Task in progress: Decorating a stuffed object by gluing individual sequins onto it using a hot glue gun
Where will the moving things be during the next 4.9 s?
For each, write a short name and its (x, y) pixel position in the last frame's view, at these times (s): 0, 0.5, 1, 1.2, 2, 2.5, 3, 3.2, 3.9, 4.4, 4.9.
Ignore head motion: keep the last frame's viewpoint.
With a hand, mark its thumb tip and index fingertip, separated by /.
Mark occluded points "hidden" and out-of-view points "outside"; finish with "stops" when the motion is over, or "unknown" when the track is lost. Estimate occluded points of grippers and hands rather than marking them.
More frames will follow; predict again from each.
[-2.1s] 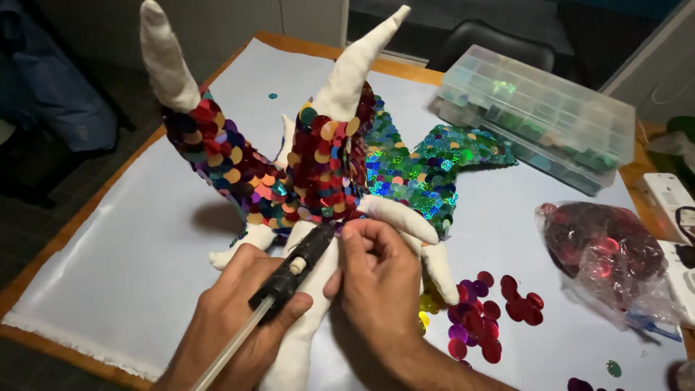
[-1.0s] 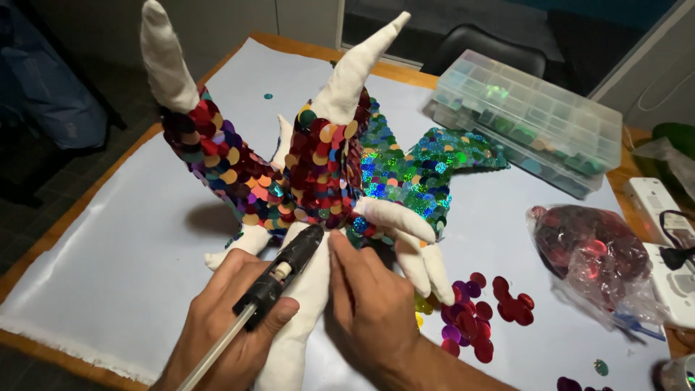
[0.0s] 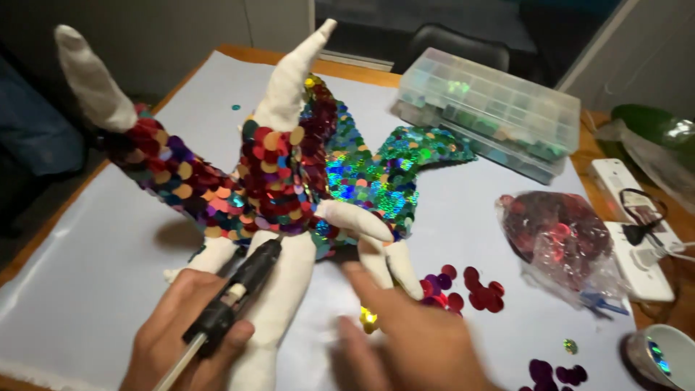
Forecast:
black hot glue gun: (232, 295) (234, 296) (235, 297) (257, 303) (242, 307) (242, 310) (243, 311) (243, 311) (234, 310) (220, 303) (223, 304)
purple sequin: hidden hidden (537, 363) (493, 343) (302, 258) (300, 255) (299, 254) (300, 254) (307, 255) (303, 244) (293, 225)
right hand: (347, 330)/(353, 266) (589, 341)/(580, 338) (537, 368)/(525, 356) (500, 345)/(495, 347) (309, 254)/(303, 259) (303, 254)/(301, 257) (305, 254)/(302, 257) (304, 254)/(301, 257) (312, 255)/(309, 260) (300, 260)/(301, 267) (286, 234)/(290, 245)

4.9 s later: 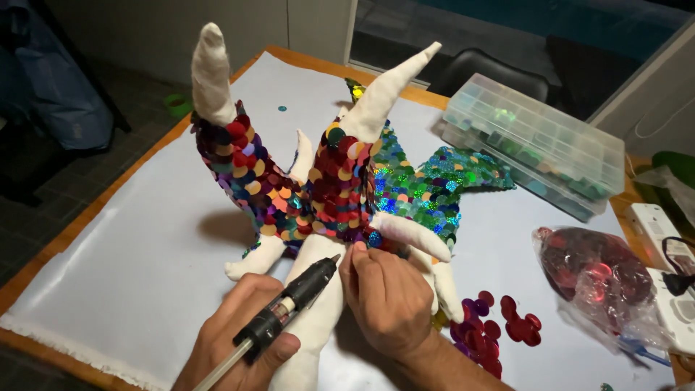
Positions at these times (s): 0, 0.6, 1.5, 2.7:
black hot glue gun: (285, 308) (283, 308) (254, 341) (286, 379)
purple sequin: (356, 237) (373, 229) (363, 238) (363, 238)
left hand: (294, 334)/(287, 317) (301, 331)/(294, 312) (276, 363)/(272, 345) outside/(310, 379)
right hand: (354, 245)/(358, 257) (361, 235)/(364, 259) (414, 324)/(419, 295) (448, 324)/(464, 286)

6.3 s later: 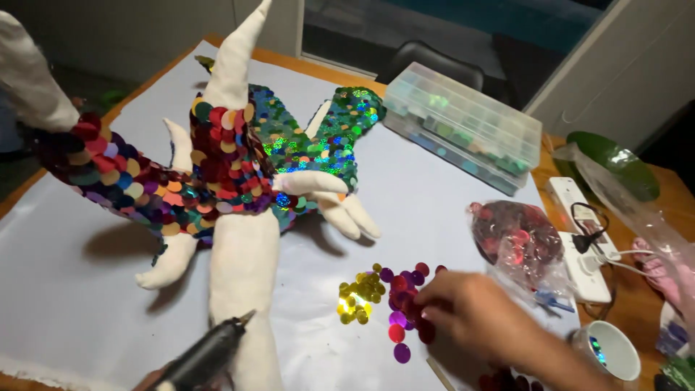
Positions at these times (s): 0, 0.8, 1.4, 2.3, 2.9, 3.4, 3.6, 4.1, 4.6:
black hot glue gun: (201, 356) (208, 368) (221, 351) (222, 348) (206, 349) (211, 349) (209, 349) (206, 351) (194, 353)
red sequin: (417, 301) (408, 291) (267, 284) (250, 277) (241, 285) (241, 285) (240, 283) (238, 282) (236, 267)
left hand: (200, 377)/(197, 382) (198, 388)/(231, 378) (213, 367)/(229, 338) (202, 365)/(228, 342) (219, 364)/(218, 348) (229, 366)/(217, 357) (229, 361)/(214, 353) (228, 361)/(209, 358) (202, 366)/(204, 358)
right hand: (425, 316)/(415, 302) (408, 303)/(407, 294) (269, 275)/(265, 286) (258, 271)/(255, 281) (247, 273)/(243, 287) (248, 273)/(244, 287) (248, 274)/(244, 281) (244, 273)/(239, 278) (241, 259)/(237, 264)

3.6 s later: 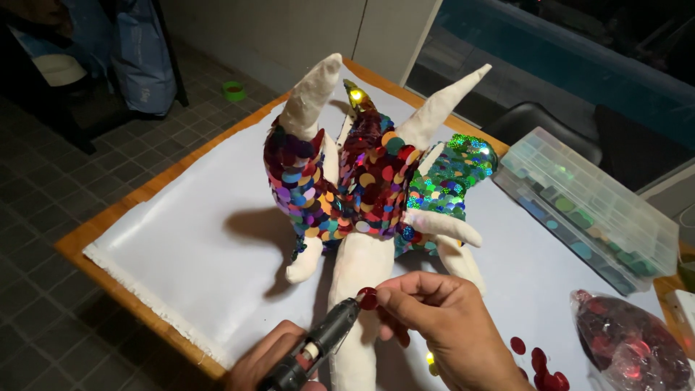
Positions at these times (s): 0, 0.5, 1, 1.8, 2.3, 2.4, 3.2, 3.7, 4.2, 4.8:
black hot glue gun: (315, 348) (319, 350) (320, 350) (321, 347) (317, 343) (320, 344) (296, 350) (291, 349) (300, 350) (316, 348)
red sequin: (367, 298) (366, 295) (366, 281) (345, 231) (348, 232) (348, 232) (352, 237) stops
red sequin: hidden hidden hidden hidden hidden hidden hidden (488, 355) (489, 347) (410, 306)
left hand: (334, 367)/(314, 352) (340, 368)/(317, 357) (335, 368)/(319, 356) (304, 344)/(323, 326) (299, 342)/(321, 330) (302, 342)/(322, 329) (288, 363)/(310, 344) (310, 371)/(312, 365) (291, 382)/(319, 348) (333, 373)/(332, 348)
right hand: (381, 292)/(373, 297) (378, 290)/(369, 293) (378, 276)/(372, 279) (355, 250)/(352, 238) (362, 255)/(362, 243) (370, 261)/(357, 239) (512, 339)/(505, 331) (492, 363)/(487, 358) (491, 357)/(490, 349) (413, 312)/(410, 304)

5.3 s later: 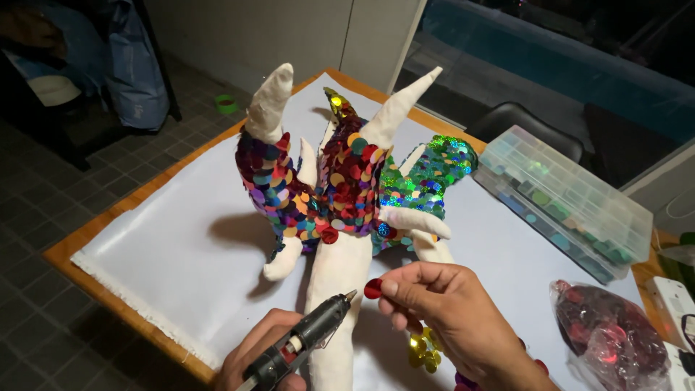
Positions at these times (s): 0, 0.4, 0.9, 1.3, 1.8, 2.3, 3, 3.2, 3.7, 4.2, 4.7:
black hot glue gun: (298, 341) (314, 349) (315, 345) (317, 345) (321, 345) (324, 349) (331, 346) (330, 344) (332, 348) (336, 351) (301, 354)
red sequin: (374, 289) (369, 294) (367, 296) (368, 296) (370, 298) (370, 296) (375, 292) (375, 292) (377, 290) (378, 290) (356, 251)
left hand: (308, 362)/(315, 337) (330, 376)/(327, 341) (330, 364)/(322, 354) (330, 358)/(320, 356) (329, 360)/(312, 360) (328, 363)/(311, 366) (340, 360)/(318, 357) (340, 361)/(315, 360) (345, 364)/(314, 367) (342, 368)/(317, 368) (315, 369)/(316, 342)
right hand: (389, 282)/(380, 292) (380, 292)/(375, 296) (377, 293)/(372, 296) (378, 294)/(373, 298) (381, 297)/(376, 304) (382, 294)/(380, 302) (384, 291)/(384, 299) (383, 291)/(381, 297) (385, 289)/(379, 297) (387, 288)/(381, 297) (352, 265)/(366, 262)

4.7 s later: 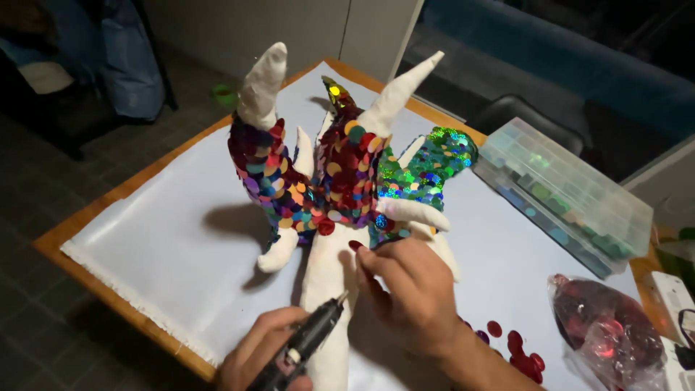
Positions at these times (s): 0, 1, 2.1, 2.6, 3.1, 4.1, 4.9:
black hot glue gun: (298, 350) (304, 342) (276, 348) (276, 345) (297, 360) (326, 360) (329, 362)
red sequin: (355, 245) (340, 225) stops
red sequin: hidden hidden hidden (476, 357) (478, 345) (388, 310) (391, 307)
left hand: (312, 366)/(313, 338) (301, 342)/(311, 342) (271, 364)/(301, 320) (288, 351)/(301, 323) (300, 385)/(324, 352) (338, 383)/(341, 348) (341, 372)/(318, 375)
right hand: (351, 260)/(365, 257) (364, 252)/(341, 229) (494, 295)/(488, 279) (475, 371)/(473, 347) (484, 351)/(474, 347) (395, 314)/(389, 322) (400, 311)/(395, 323)

